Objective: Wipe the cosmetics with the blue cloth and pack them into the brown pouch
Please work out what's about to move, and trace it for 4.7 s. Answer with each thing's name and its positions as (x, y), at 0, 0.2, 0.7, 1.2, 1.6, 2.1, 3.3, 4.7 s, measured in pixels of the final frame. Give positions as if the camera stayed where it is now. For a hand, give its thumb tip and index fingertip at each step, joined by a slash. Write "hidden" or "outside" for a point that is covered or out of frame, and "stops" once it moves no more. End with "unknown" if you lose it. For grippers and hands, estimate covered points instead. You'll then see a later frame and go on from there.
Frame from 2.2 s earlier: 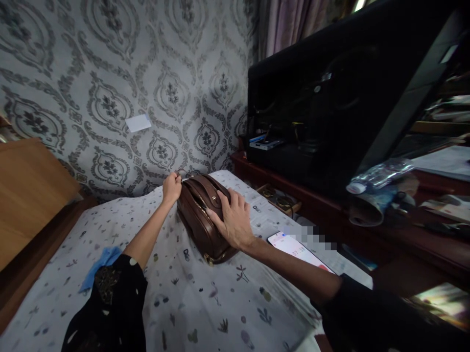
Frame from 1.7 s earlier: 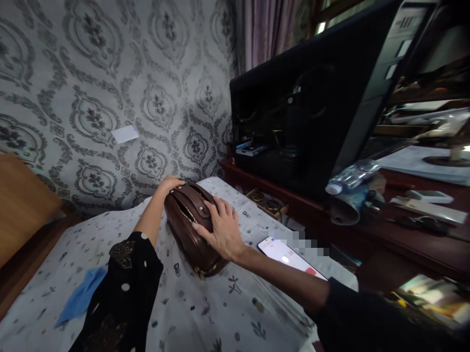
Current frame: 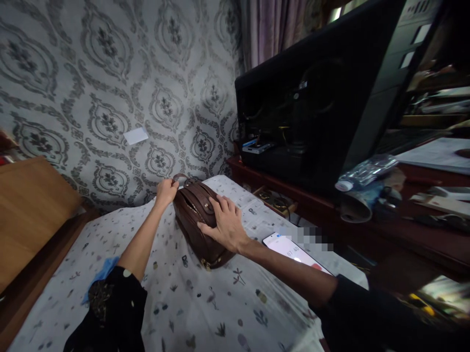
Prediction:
left hand: (177, 182)/(177, 188) (178, 183)/(178, 189) (196, 179)/(192, 180) (198, 177)/(194, 182) (188, 185)/(185, 186) (180, 188)/(178, 194) (202, 182)/(200, 190) (203, 184)/(200, 189)
right hand: (198, 223)/(209, 199) (198, 222)/(209, 199) (196, 223)/(209, 199) (195, 224)/(208, 200) (197, 223)/(207, 199) (195, 226)/(205, 202) (198, 229)/(211, 206) (208, 228)/(228, 204)

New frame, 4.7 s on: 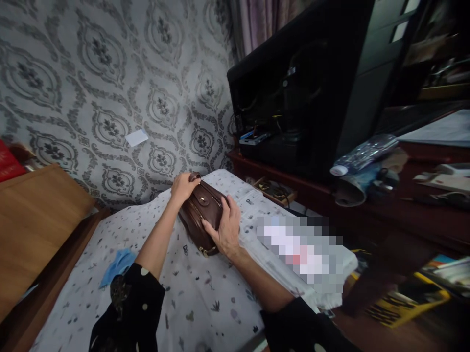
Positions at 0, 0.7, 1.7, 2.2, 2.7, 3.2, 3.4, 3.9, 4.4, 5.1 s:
left hand: (199, 179)/(196, 184) (200, 184)/(201, 184) (198, 189)/(200, 182) (205, 181)/(202, 189) (208, 190)/(206, 189) (193, 198)/(190, 205) (197, 202)/(193, 209) (211, 189)/(210, 192) stops
right hand: (204, 219)/(221, 196) (204, 216)/(220, 195) (217, 213)/(228, 196) (214, 212)/(223, 196) (212, 213)/(229, 196) (207, 214)/(229, 197) (207, 214)/(228, 196) (221, 211)/(228, 199) stops

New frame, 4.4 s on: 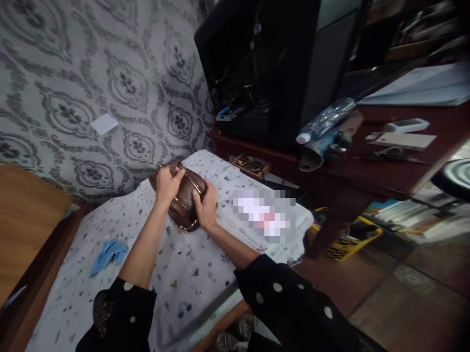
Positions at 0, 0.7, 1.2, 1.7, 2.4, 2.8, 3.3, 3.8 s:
left hand: (184, 170)/(182, 176) (183, 171)/(182, 177) (184, 170)/(181, 177) (187, 173)/(182, 180) (181, 174)/(180, 172) (171, 183)/(172, 188) (169, 187)/(168, 192) (173, 190)/(171, 195)
right hand: (196, 191)/(204, 179) (196, 190)/(205, 179) (198, 190)/(204, 179) (200, 189)/(204, 179) (200, 187)/(204, 177) (181, 197)/(205, 175) stops

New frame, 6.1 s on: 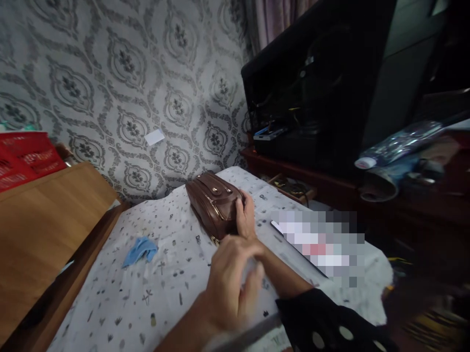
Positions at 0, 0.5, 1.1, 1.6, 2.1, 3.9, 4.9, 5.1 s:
right hand: (240, 199)/(238, 191) (239, 201)/(239, 189) (236, 196)/(233, 198) (232, 201)/(238, 205) (218, 205)/(215, 199) (242, 200)/(239, 198) (228, 211)/(238, 194) unknown

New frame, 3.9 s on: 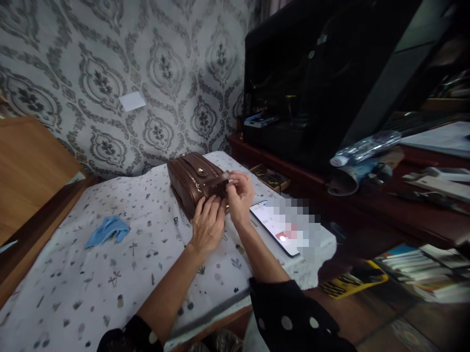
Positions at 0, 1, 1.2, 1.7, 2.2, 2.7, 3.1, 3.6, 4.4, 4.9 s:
left hand: (221, 214)/(225, 200) (204, 189)/(205, 178) (200, 179)/(198, 186) (200, 179)/(195, 188) (203, 195)/(207, 194) (220, 178)/(219, 178) (216, 175)/(214, 179) (218, 182)/(217, 182) (202, 193)/(204, 197) (205, 196)/(202, 201)
right hand: (229, 183)/(226, 181) (212, 193)/(224, 177) unknown

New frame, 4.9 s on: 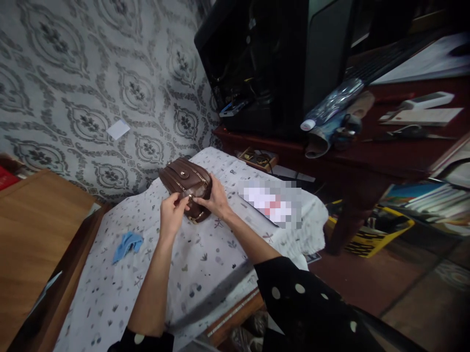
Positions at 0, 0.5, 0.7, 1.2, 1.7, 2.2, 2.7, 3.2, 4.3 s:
left hand: (189, 195)/(189, 200) (191, 192)/(192, 189) (200, 185)/(201, 179) (202, 179)/(201, 182) (196, 185)/(197, 182) (189, 197)/(190, 201) (196, 208)/(202, 206) (208, 199)/(211, 198) (198, 209)/(202, 204)
right hand: (193, 199)/(208, 172) (196, 198)/(207, 173) (200, 194)/(207, 172) (201, 194)/(209, 175) (199, 194)/(208, 174) (197, 197)/(207, 174) (198, 197)/(208, 174) (202, 193)/(208, 172) (206, 188)/(206, 187)

